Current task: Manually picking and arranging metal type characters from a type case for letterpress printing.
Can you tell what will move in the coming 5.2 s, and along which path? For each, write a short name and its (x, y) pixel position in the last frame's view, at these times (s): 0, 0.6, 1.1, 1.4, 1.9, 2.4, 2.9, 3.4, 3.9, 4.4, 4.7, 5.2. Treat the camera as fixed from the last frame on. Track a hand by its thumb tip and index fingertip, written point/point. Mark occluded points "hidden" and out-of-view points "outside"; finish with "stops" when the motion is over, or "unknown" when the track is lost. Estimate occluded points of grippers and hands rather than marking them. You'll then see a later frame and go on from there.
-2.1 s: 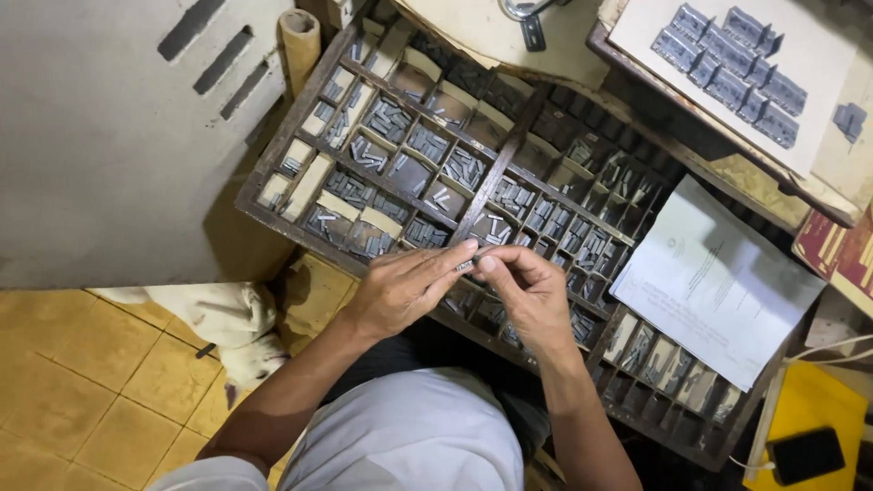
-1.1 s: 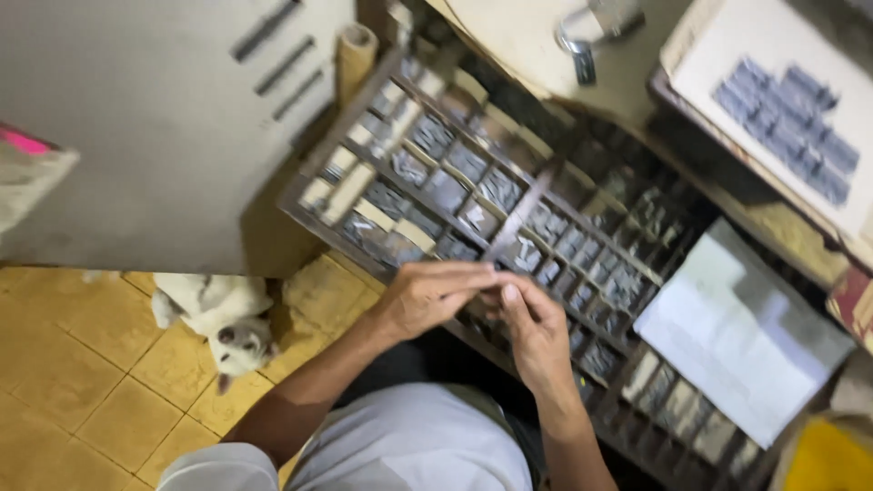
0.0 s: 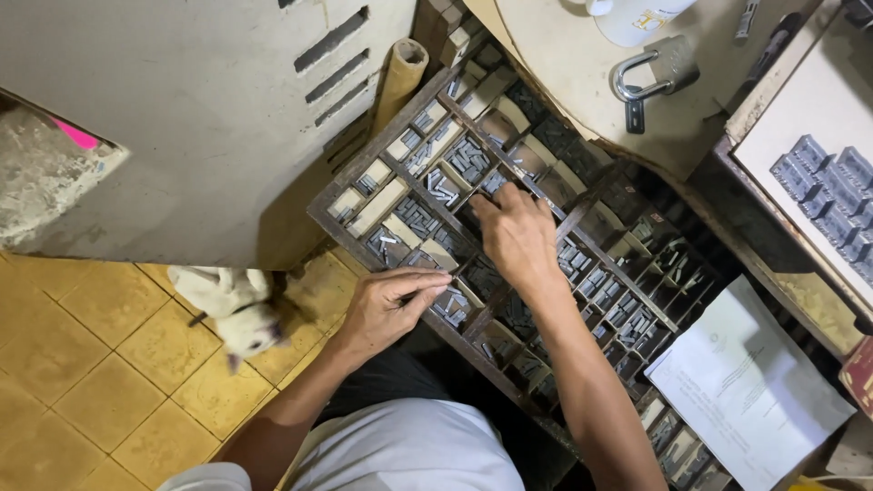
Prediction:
short row of metal type: (449, 277) (451, 282) (448, 285) (447, 285) (482, 292) (549, 330) (535, 340) hidden hidden hidden (486, 339) (524, 355)
small metal type piece: hidden hidden hidden hidden (543, 266) (558, 319) (542, 337) hidden hidden hidden hidden hidden
small metal type piece: hidden hidden hidden hidden hidden hidden hidden hidden hidden (454, 284) (519, 322) (535, 346)
left hand: (439, 285)/(450, 281) (446, 286)/(458, 282) (444, 290)/(455, 285) (443, 292)/(453, 284) (487, 294)/(500, 278) (549, 329)/(568, 311) (530, 345)/(555, 330) (462, 367)/(480, 360) (424, 365)/(437, 358) (430, 355)/(442, 347) (483, 341)/(500, 325) (536, 358)/(554, 340)
right hand: (483, 213)/(479, 210) (467, 223)/(467, 230) (471, 221)/(476, 226) (474, 220)/(479, 224) (547, 271)/(553, 248) (566, 326)/(573, 310) (546, 346)/(541, 343) (494, 353)/(487, 348) (431, 290)/(432, 286) (454, 291)/(453, 281) (525, 330)/(530, 311) (542, 354)/(540, 337)

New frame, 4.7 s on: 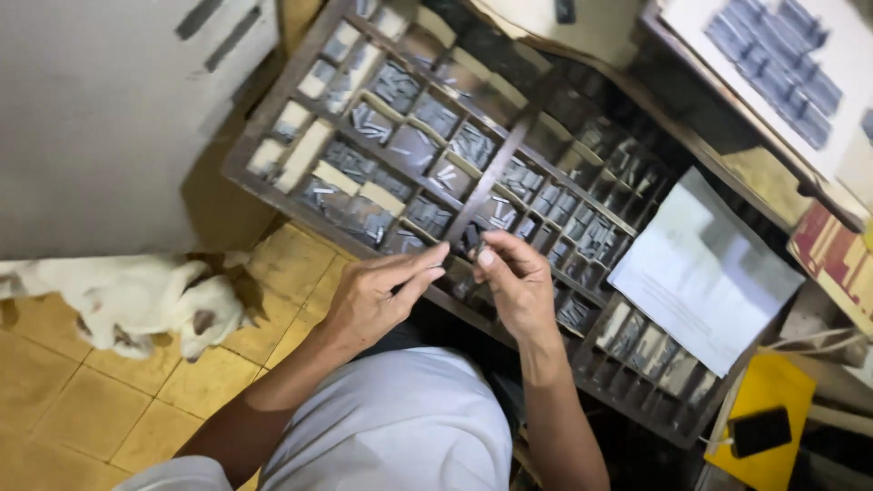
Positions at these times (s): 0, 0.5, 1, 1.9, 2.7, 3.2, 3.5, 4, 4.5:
short row of metal type: (438, 267) (481, 278) (483, 285) (491, 280) (495, 283) (491, 280) (497, 284) (521, 294) (532, 310)
small metal type piece: (476, 248) (495, 269) hidden hidden hidden hidden hidden hidden hidden
left hand: (435, 270)/(449, 250) (490, 277)/(505, 254) (491, 285)/(507, 260) (493, 283)/(510, 255) (495, 283)/(514, 256) (494, 285)/(510, 257) (491, 284)/(515, 263) (500, 301)/(533, 268) (488, 291)/(543, 286)
right hand: (483, 255)/(486, 235) (503, 275)/(499, 259) (495, 289)/(486, 275) (504, 291)/(500, 280) (512, 295)/(505, 280) (507, 296)/(504, 277) (508, 295)/(509, 280) (526, 301)/(538, 287) (538, 307)/(545, 296)

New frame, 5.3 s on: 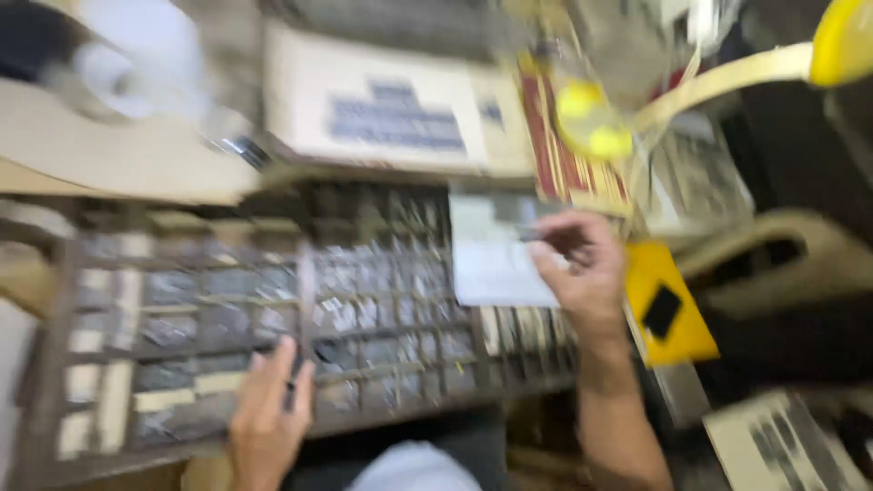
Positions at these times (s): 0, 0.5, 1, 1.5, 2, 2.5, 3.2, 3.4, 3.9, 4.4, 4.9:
short row of metal type: (529, 235) (442, 84) (431, 84) (420, 85) (409, 94) (409, 94) (409, 94) (409, 94) (409, 94) hidden hidden
flat grey metal spacer: (491, 112) hidden hidden hidden hidden (486, 108) (480, 106) (451, 96) (423, 91) hidden hidden
left hand: (304, 366)/(286, 344) (307, 370)/(288, 342) (306, 371)/(287, 343) (306, 370)/(288, 343) (305, 368)/(290, 342) (309, 367)/(296, 339) (308, 368)/(294, 341) (311, 370)/(296, 339) (308, 374)/(293, 344) (298, 402)/(291, 393) (277, 489)/(279, 467)
right hand: (527, 243)/(541, 227) (443, 91)/(457, 84) (430, 88)/(430, 85) (417, 88)/(417, 90) (428, 70)/(416, 69) (494, 115)/(490, 110) (482, 102)/(483, 111) (450, 86)/(445, 97) (419, 78)/(418, 92) (339, 223)/(329, 222) (127, 441)/(97, 425)

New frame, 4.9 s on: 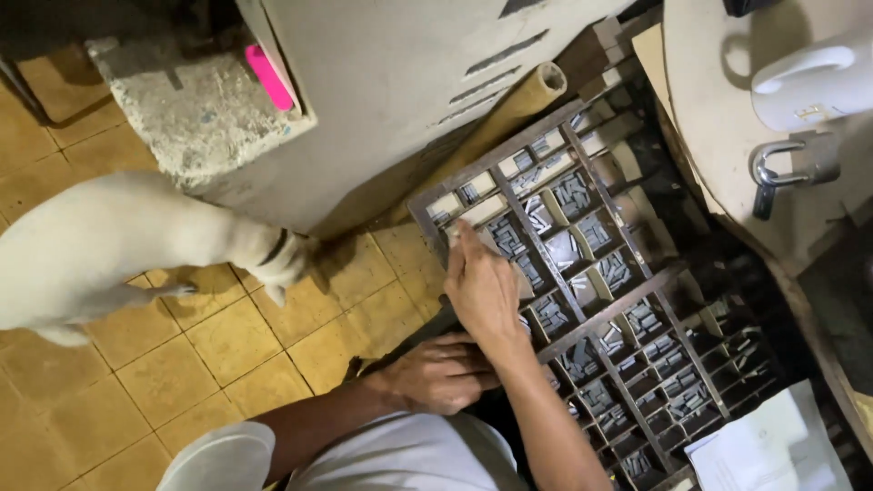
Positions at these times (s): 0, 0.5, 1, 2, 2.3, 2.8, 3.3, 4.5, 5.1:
left hand: (481, 387)/(499, 380) (464, 335)/(476, 316) (458, 311)/(474, 307) (458, 322)/(478, 316) (453, 320)/(468, 317) (460, 324)/(471, 322) (459, 328)/(467, 329) (456, 320)/(469, 319) (453, 314)/(464, 313)
right hand: (461, 246)/(461, 216) (483, 329)/(480, 332) (490, 255)/(495, 249) (475, 255)/(475, 247) (501, 275)/(499, 265) (502, 286)/(503, 278) (469, 273)/(474, 272) (512, 274)/(508, 267) (505, 267)/(499, 263)

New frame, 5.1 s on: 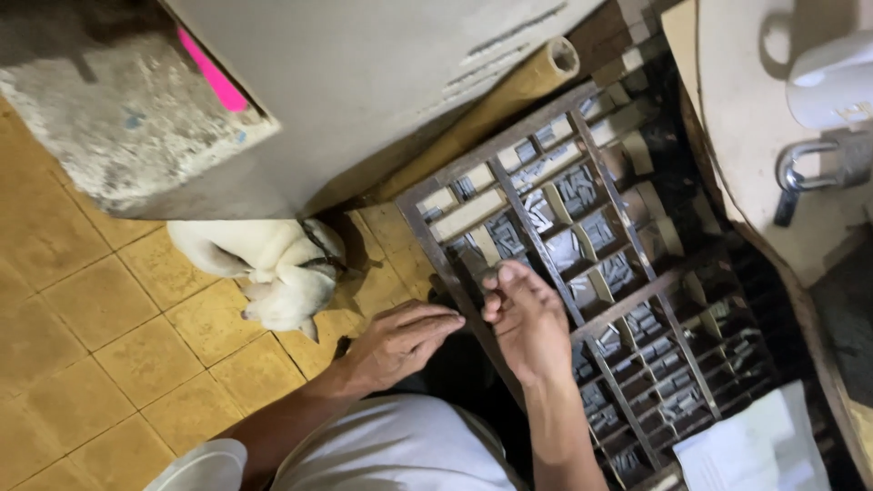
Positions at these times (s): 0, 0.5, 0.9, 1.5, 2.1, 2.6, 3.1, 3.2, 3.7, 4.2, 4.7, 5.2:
left hand: (450, 326)/(461, 325) (444, 307)/(453, 294) (442, 297)/(448, 299) (448, 305)/(451, 301) (448, 318)/(455, 309) (480, 337)/(492, 326) (587, 390)/(609, 383) (596, 414)/(619, 408) (602, 452)/(629, 458) (586, 361)/(608, 370) (578, 354)/(599, 362) (581, 356)/(602, 364)
right hand: (506, 272)/(500, 267) (518, 217)/(519, 210) (477, 174)/(482, 180) (491, 173)/(493, 182) (444, 193)/(470, 195) (513, 239)/(522, 238) (593, 428)/(595, 440) (601, 447)/(600, 457) (598, 462)/(597, 468) (664, 445)/(662, 430) (658, 439)/(650, 409) (658, 435)/(648, 401)

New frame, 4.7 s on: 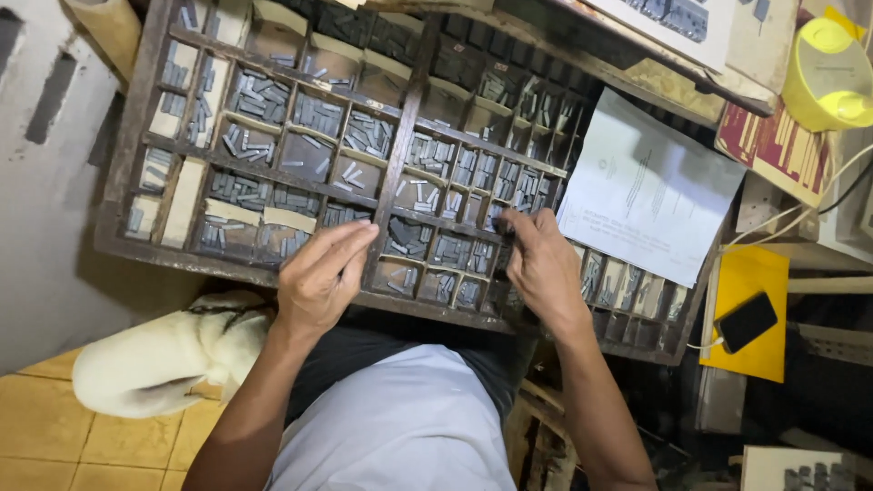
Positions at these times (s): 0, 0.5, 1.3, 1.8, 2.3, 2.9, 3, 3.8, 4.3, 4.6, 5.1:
small metal type piece: hidden hidden hidden hidden hidden hidden hidden hidden hidden (513, 261) (500, 293)
left hand: (364, 240)/(379, 233) (366, 240)/(381, 233) (368, 236)/(384, 229) (371, 237)/(385, 230) (367, 238)/(384, 229) (370, 237)/(384, 230) (370, 238)/(384, 231) (371, 238)/(385, 229) (370, 236)/(384, 226) (376, 246)/(381, 237) (454, 312)/(467, 308)
right hand: (522, 242)/(502, 224) (520, 239)/(497, 219) (521, 243)/(494, 225) (508, 247)/(491, 227) (514, 248)/(492, 222) (511, 237)/(494, 228) (508, 233)/(495, 231) (505, 232)/(500, 231) (501, 228)/(500, 231) (525, 258)/(524, 241) (512, 295)/(512, 284)

